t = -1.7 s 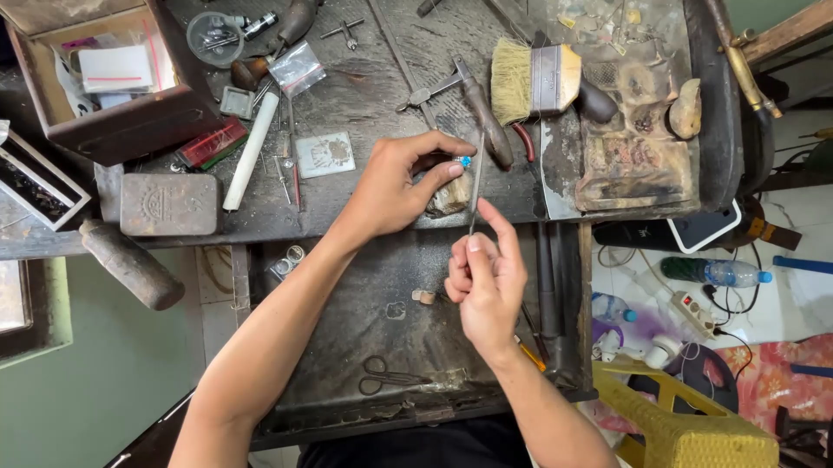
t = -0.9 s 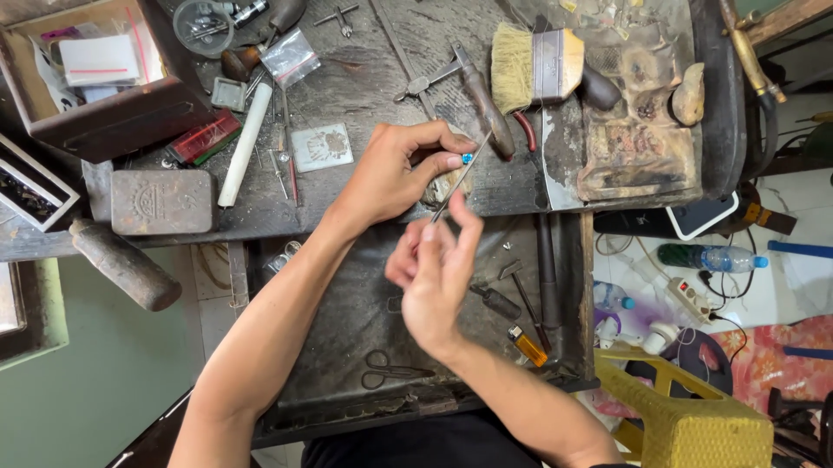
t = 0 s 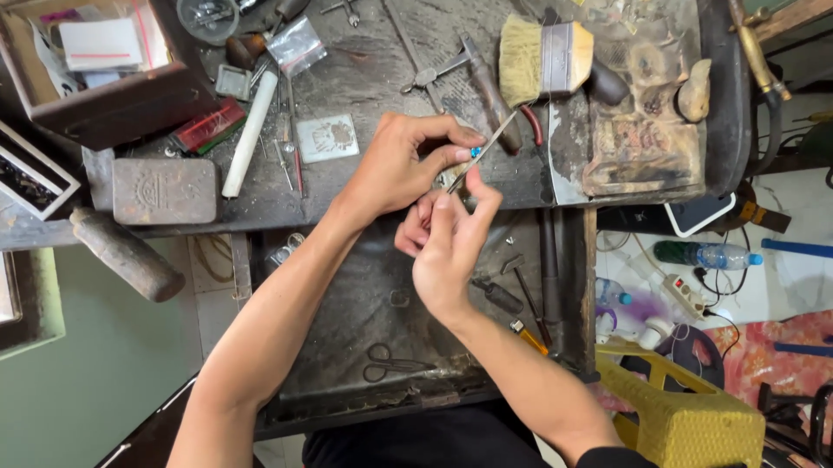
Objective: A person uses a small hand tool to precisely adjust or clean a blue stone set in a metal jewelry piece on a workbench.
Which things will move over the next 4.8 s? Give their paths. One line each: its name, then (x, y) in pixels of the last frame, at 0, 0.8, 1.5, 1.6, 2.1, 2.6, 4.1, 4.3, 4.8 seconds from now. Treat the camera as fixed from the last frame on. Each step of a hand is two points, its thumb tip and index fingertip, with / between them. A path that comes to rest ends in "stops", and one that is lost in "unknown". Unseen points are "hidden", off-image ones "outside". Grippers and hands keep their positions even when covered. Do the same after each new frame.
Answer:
silver ring with blue stone: (474, 152) (497, 164) (493, 180) (489, 179) (491, 180) (490, 184) hidden (480, 192) (478, 193)
thin metal needle file: (480, 153) (525, 160) (520, 181) (513, 180) (505, 185) (501, 187) (485, 205) stops
left hand: (471, 153)/(472, 153) (501, 174)/(509, 158) (500, 194)/(501, 173) (495, 196)/(498, 174) (496, 187)/(502, 178) (487, 190)/(511, 180) (471, 198)/(479, 188) (475, 194)/(469, 173) (480, 195)/(477, 161)
right hand: (449, 199)/(465, 174) (531, 219)/(532, 189) (537, 234)/(535, 209) (534, 233)/(528, 208) (530, 229)/(522, 208) (527, 225)/(516, 207) (491, 257)/(489, 227) (489, 261)/(490, 228) (490, 250)/(487, 219)

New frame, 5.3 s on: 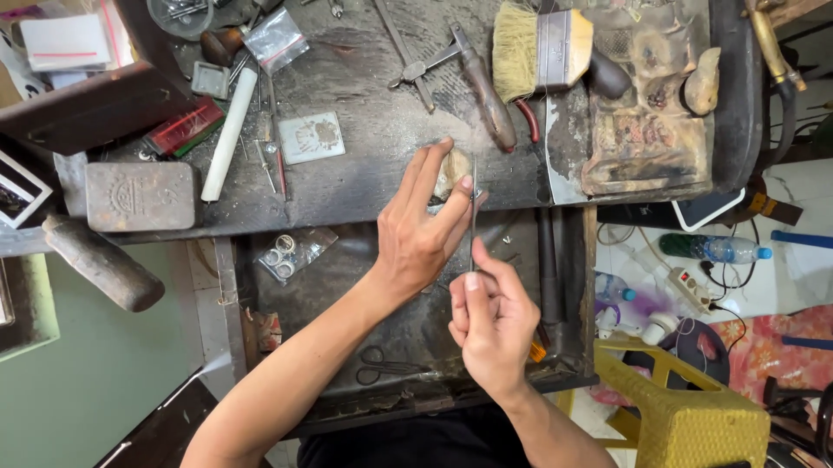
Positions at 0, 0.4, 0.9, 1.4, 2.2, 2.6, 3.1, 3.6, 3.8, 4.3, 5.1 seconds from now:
thin metal needle file: (472, 213) (479, 204) (481, 178) (479, 200) (484, 175) (481, 177) (482, 207) (477, 169) (478, 208) (483, 183) (481, 211)
left hand: (480, 192)/(467, 186) (482, 187)/(455, 151) (480, 194)/(457, 167) (479, 192)/(455, 165) (477, 192)/(456, 168) stops
right hand: (473, 280)/(469, 249) (479, 267)/(475, 237) (482, 239)/(474, 213) (472, 264)/(468, 234) (479, 236)/(477, 207) (481, 239)/(476, 208) (491, 267)/(480, 240) (487, 227)/(480, 195) (478, 270)/(472, 238) (472, 246)/(475, 213) (479, 270)/(472, 241)

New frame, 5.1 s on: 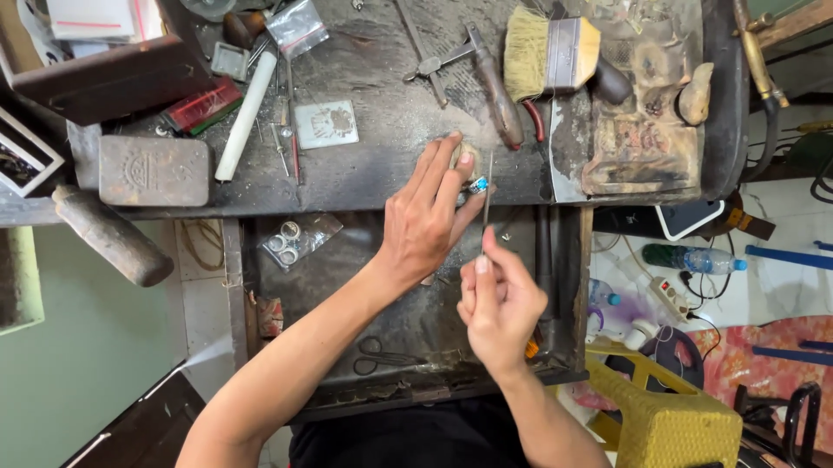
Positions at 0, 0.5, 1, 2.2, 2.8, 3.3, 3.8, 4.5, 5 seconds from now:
thin metal needle file: (488, 204) (487, 170) (483, 171) (487, 168) (488, 186) (489, 180) (490, 181) (491, 174) (486, 171)
right hand: (483, 262)/(478, 234) (495, 223)/(487, 194) (502, 227)/(492, 200) (491, 225)/(486, 191) (474, 247)/(476, 219) (469, 243)/(476, 211) (483, 238)/(485, 207) (493, 231)/(487, 204) (497, 226)/(490, 196)

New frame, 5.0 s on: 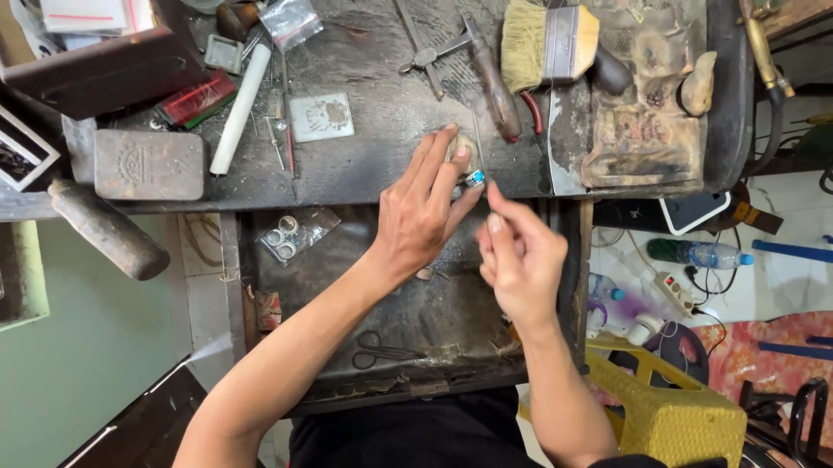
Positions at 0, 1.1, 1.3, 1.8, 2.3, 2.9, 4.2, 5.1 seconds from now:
thin metal needle file: (482, 164) (481, 164) (482, 164) (484, 166) (486, 179) (485, 186) (481, 198) (485, 165)
right hand: (494, 219)/(487, 189) (506, 216)/(495, 189) (506, 219)/(495, 191) (494, 226)/(487, 195) (480, 239)/(477, 208) (471, 245)/(475, 213) (472, 261)/(477, 226) (489, 217)/(482, 190)

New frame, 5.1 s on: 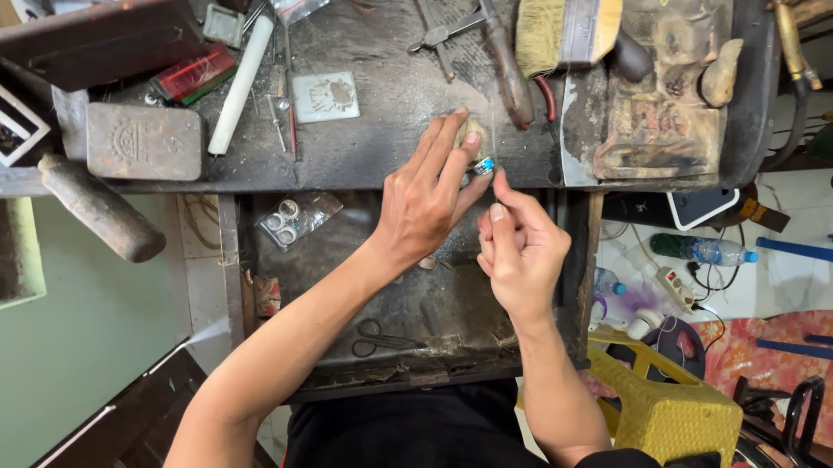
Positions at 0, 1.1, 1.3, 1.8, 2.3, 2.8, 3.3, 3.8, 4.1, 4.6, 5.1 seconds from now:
thin metal needle file: (495, 153) (488, 153) (500, 173) (495, 155) (493, 177) (502, 150) (493, 180) (499, 148) (495, 165) (495, 164) (498, 155)
right hand: (497, 208)/(490, 180) (513, 202)/(500, 176) (525, 222)/(512, 197) (510, 216)/(498, 187) (481, 242)/(482, 209) (484, 207)/(491, 174) (478, 246)/(481, 215) (497, 205)/(490, 179) (481, 231)/(480, 204) (476, 230)/(483, 197) (494, 216)/(487, 188)

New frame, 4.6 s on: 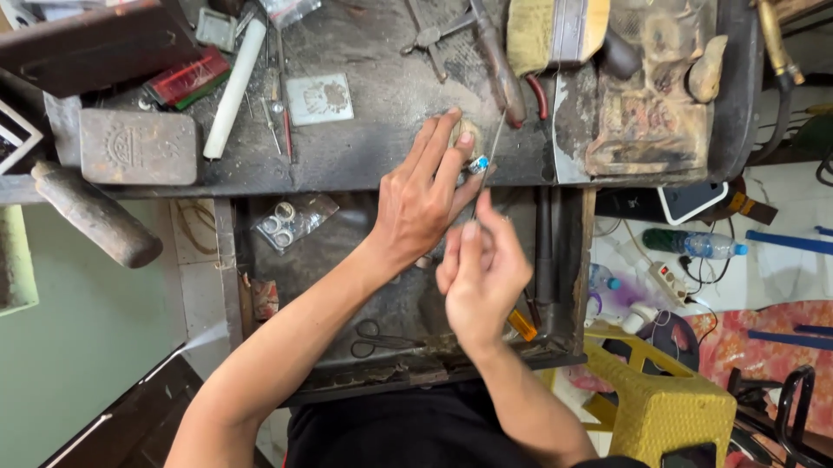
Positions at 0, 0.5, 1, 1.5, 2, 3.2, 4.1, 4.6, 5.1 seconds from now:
silver ring with blue stone: (479, 164) (479, 163) (479, 164) (480, 163) (492, 169) (485, 118) stops
thin metal needle file: (489, 162) (491, 153) (488, 154) (494, 174) (514, 144) (494, 136) (495, 111) (495, 132) (495, 79)
left hand: (481, 164)/(467, 143) (485, 166)/(467, 145) (486, 167)/(467, 146) (486, 167)/(467, 146) (492, 163)/(501, 151) (473, 119)/(499, 109) (478, 116)/(503, 101) stops
right hand: (472, 228)/(478, 195) (489, 214)/(482, 186) (502, 210)/(492, 183) (513, 226)/(501, 201) (526, 194)/(524, 159) (490, 203)/(494, 169) (497, 180)/(496, 142) (495, 200)/(497, 165) (501, 145)/(502, 108)

